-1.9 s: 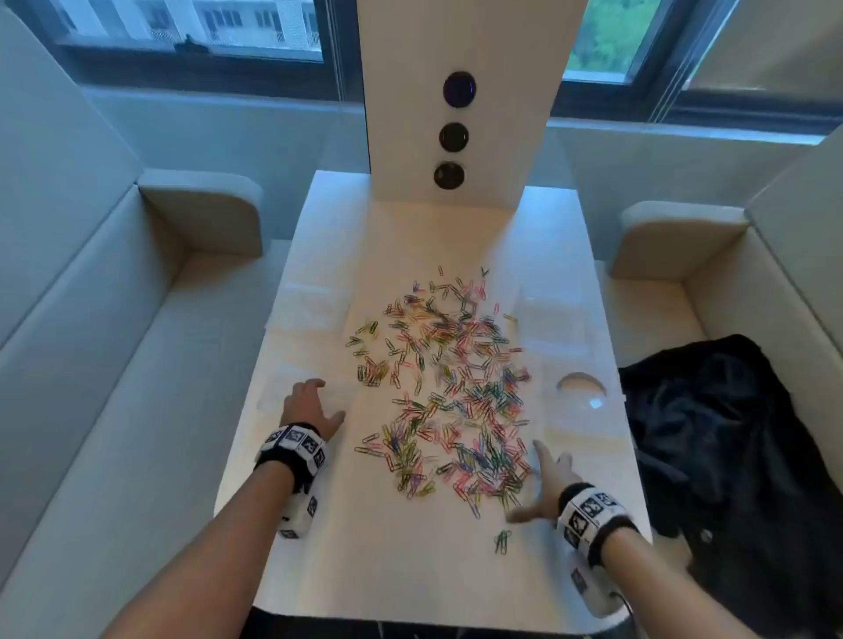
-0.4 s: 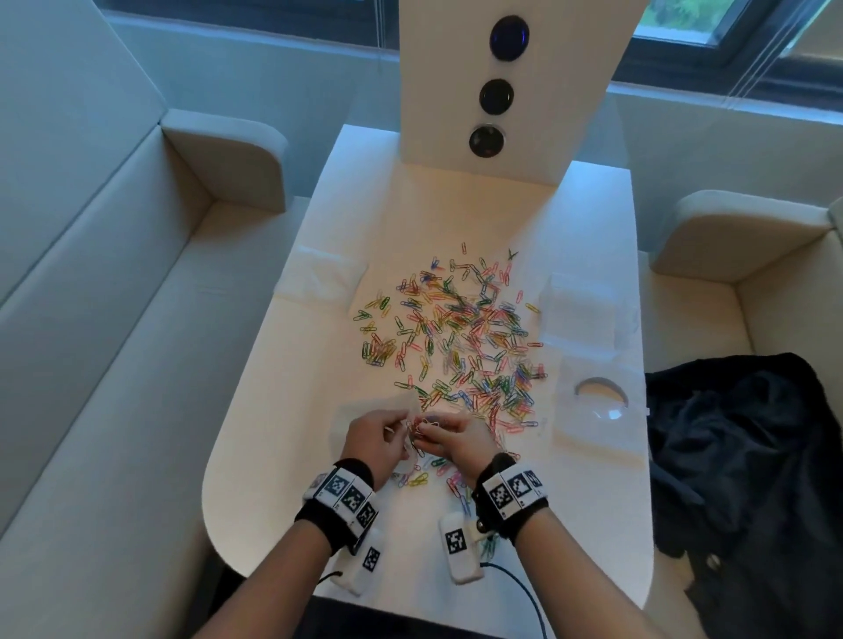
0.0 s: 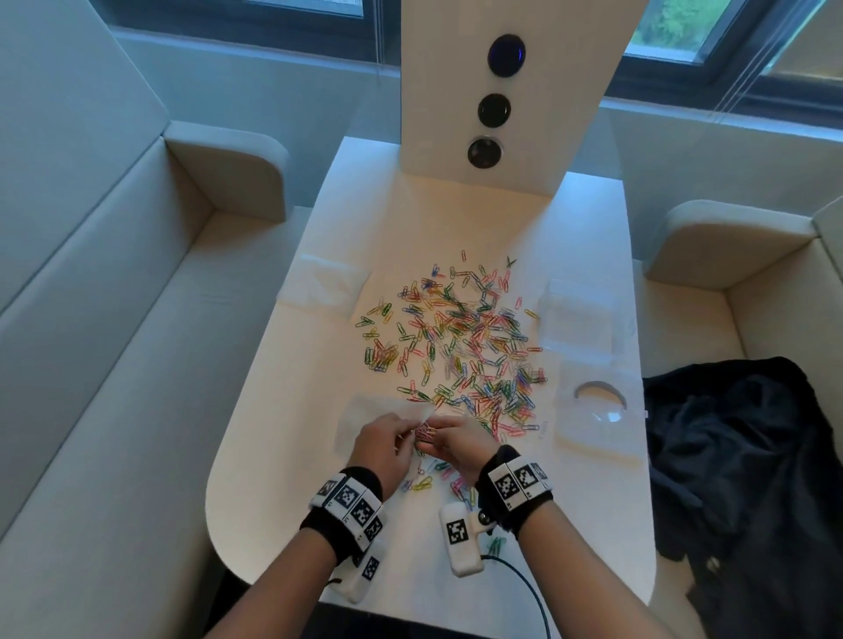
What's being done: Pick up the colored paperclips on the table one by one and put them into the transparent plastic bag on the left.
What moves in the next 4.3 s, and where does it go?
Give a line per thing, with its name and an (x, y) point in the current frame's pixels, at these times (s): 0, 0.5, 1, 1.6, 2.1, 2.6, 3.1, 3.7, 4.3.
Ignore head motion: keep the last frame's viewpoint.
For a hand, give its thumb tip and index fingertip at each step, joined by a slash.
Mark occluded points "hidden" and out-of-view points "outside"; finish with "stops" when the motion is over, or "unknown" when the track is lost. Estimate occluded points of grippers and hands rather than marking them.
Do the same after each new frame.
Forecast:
small transparent plastic bag: (379, 422) (379, 423) (360, 404) (352, 417) (371, 417) (391, 417) (388, 427) (328, 398) (362, 423)
left hand: (412, 435)/(421, 422) (415, 421)/(426, 408) (372, 400)/(378, 386) (360, 420)/(369, 405) (381, 420)/(390, 406) (410, 421)/(416, 407) (415, 429)/(423, 415) (317, 381)/(328, 369) (378, 422)/(385, 417)
right hand: (431, 443)/(417, 429) (420, 429)/(411, 430) (459, 441)/(469, 421) (474, 467)/(506, 426) (497, 454)/(499, 447) (438, 426)/(435, 415) (431, 434)/(422, 429) (462, 470)/(494, 421) (486, 445)/(489, 439)

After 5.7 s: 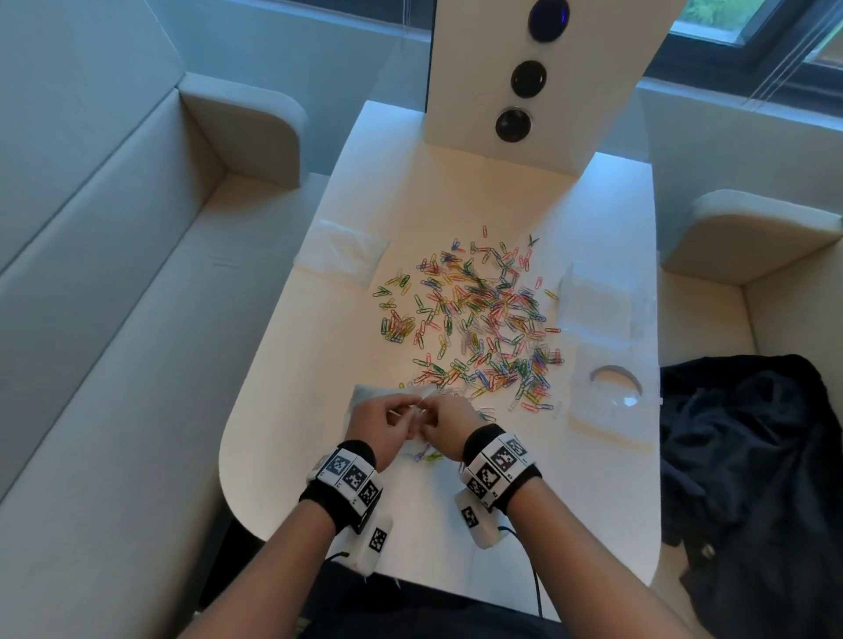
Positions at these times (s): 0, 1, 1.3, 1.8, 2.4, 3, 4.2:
small transparent plastic bag: (386, 403) (350, 403) (369, 395) (378, 401) (370, 398) (341, 399) (384, 414)
left hand: (409, 412)/(421, 401) (349, 397)/(358, 383) (377, 400)/(386, 387) (392, 402)/(406, 391) (382, 399)/(395, 389) (335, 394)/(345, 380) (416, 411)/(425, 398)
right hand: (426, 419)/(414, 414) (437, 413)/(427, 408) (463, 388)/(461, 383) (422, 397)/(418, 397) (406, 408)/(402, 392) (396, 440)/(384, 400) (429, 410)/(425, 407)

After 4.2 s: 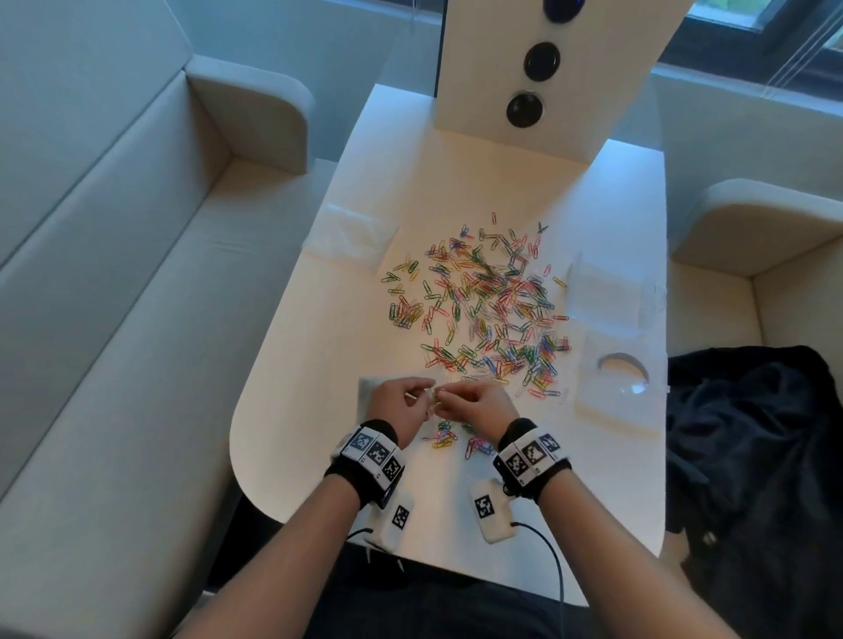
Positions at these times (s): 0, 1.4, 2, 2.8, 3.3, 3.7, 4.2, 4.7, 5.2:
small transparent plastic bag: (394, 397) (396, 399) (395, 397) (389, 375) (403, 388) (410, 393) (411, 394) (365, 386) (382, 398)
left hand: (426, 395)/(434, 382) (421, 401)/(431, 388) (423, 396)/(433, 384) (390, 362)/(394, 355) (411, 376)/(413, 370) (421, 384)/(429, 374) (409, 383)/(422, 373) (350, 376)/(362, 365) (379, 393)/(390, 383)
right hand: (439, 394)/(434, 391) (463, 393)/(456, 385) (437, 402)/(430, 401) (446, 418)/(461, 382) (486, 396)/(485, 391) (433, 397)/(430, 393) (433, 398)/(420, 401) (446, 377)/(410, 349) (471, 373)/(466, 371)

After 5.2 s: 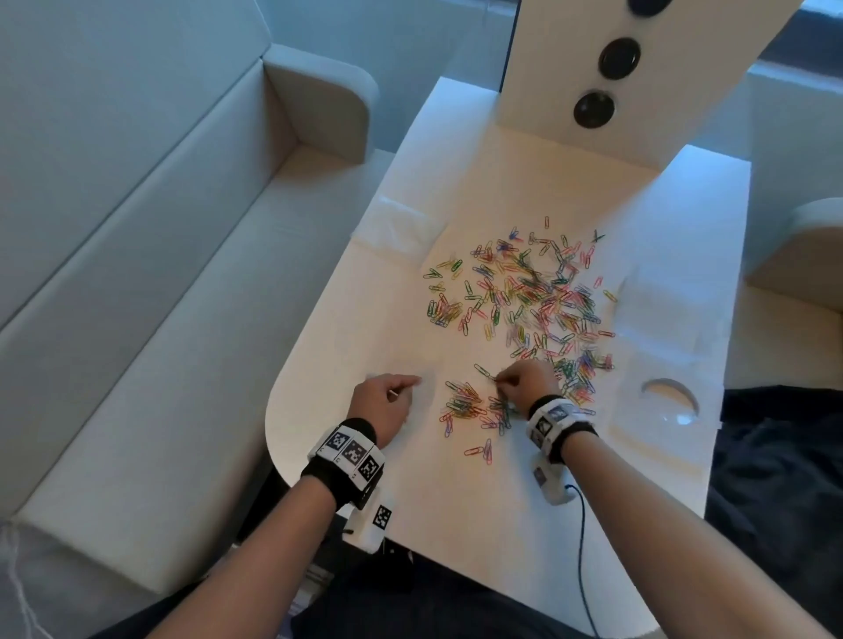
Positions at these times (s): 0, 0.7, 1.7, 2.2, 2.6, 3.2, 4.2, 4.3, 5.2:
small transparent plastic bag: (410, 394) (422, 399) (391, 391) (407, 403) (432, 407) (436, 404) (442, 417) (441, 413) (470, 382)
left hand: (407, 389)/(419, 380) (415, 389)/(430, 379) (377, 383)/(392, 369) (400, 391)/(414, 380) (427, 397)/(438, 386) (433, 394)/(446, 386) (432, 407)/(443, 394) (434, 402)/(443, 388) (468, 376)/(479, 365)
right hand: (502, 380)/(498, 377) (431, 393)/(429, 386) (452, 419)/(447, 393) (488, 394)/(488, 384) (448, 410)/(444, 398) (455, 403)/(443, 404) (504, 416)/(496, 415) (516, 405)/(510, 401) (485, 385)/(476, 375)

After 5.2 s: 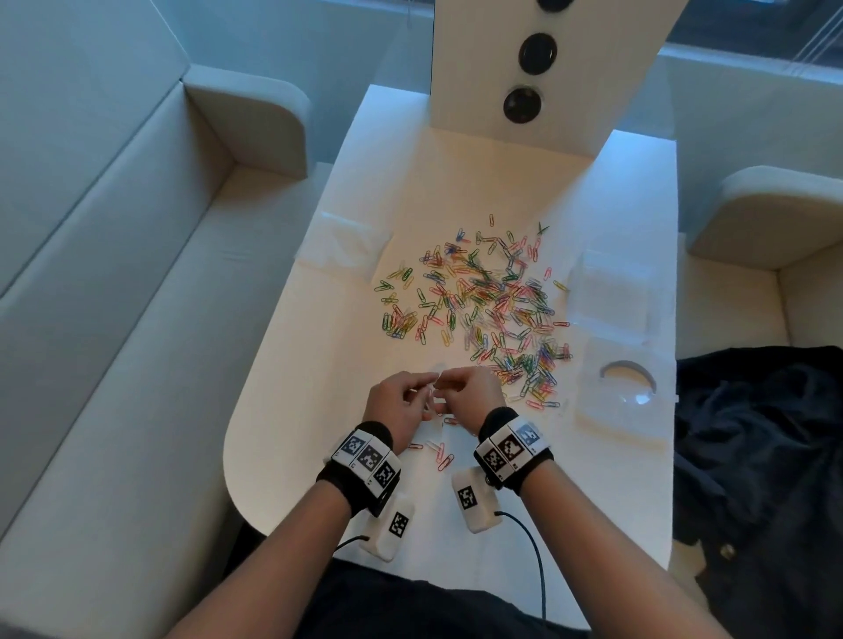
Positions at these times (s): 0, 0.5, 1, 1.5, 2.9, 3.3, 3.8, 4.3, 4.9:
small transparent plastic bag: (429, 394) (423, 399) (399, 409) (412, 411) (364, 419) (385, 415) (405, 412) (410, 405) (297, 416)
left hand: (426, 388)/(436, 376) (410, 387)/(418, 377) (390, 395)/(397, 388) (406, 399)/(413, 394) (354, 403)/(366, 393) (375, 405)/(389, 397) (399, 403)/(409, 393) (405, 397)/(416, 386) (272, 410)/(284, 394)
right hand: (445, 394)/(436, 385) (485, 439)/(514, 389) (456, 420)/(471, 382) (495, 395)/(493, 390) (462, 442)/(447, 404) (488, 418)/(475, 413) (486, 377)/(477, 372) (417, 403)/(416, 402) (324, 362)/(312, 335)

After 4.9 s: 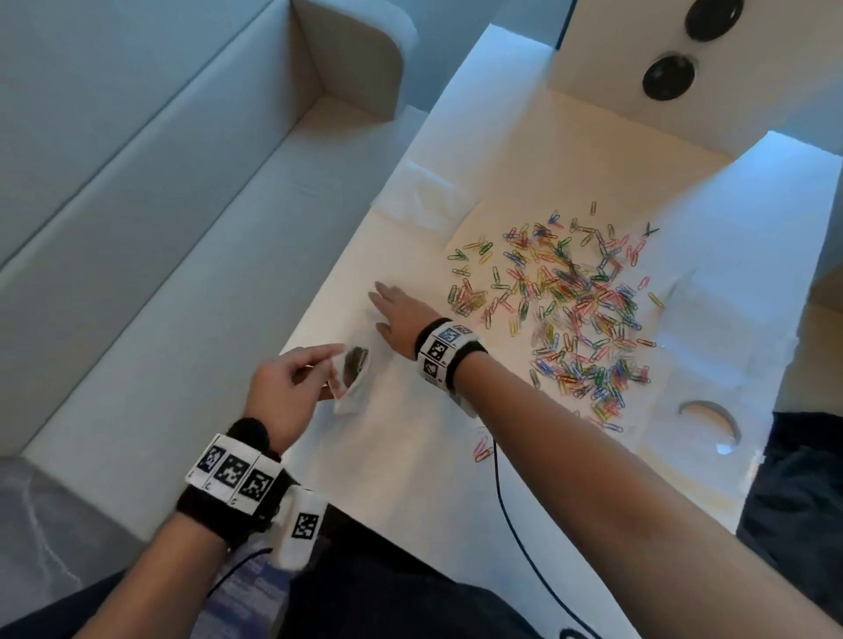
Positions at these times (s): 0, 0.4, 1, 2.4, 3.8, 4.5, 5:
small transparent plastic bag: (349, 375) (346, 380) (390, 400) (522, 394) (514, 393) (532, 403) (492, 392)
left hand: (326, 363)/(341, 349) (336, 367)/(350, 354) (386, 379)/(402, 368) (519, 379)/(534, 372) (508, 385)/(522, 380) (530, 391)/(551, 391) (482, 360)/(504, 355)
right hand: (381, 323)/(375, 292) (448, 481)/(443, 421) (559, 420)/(548, 393) (532, 387)/(526, 382) (620, 408)/(616, 396) (541, 407)/(528, 403) (554, 433)/(616, 407)

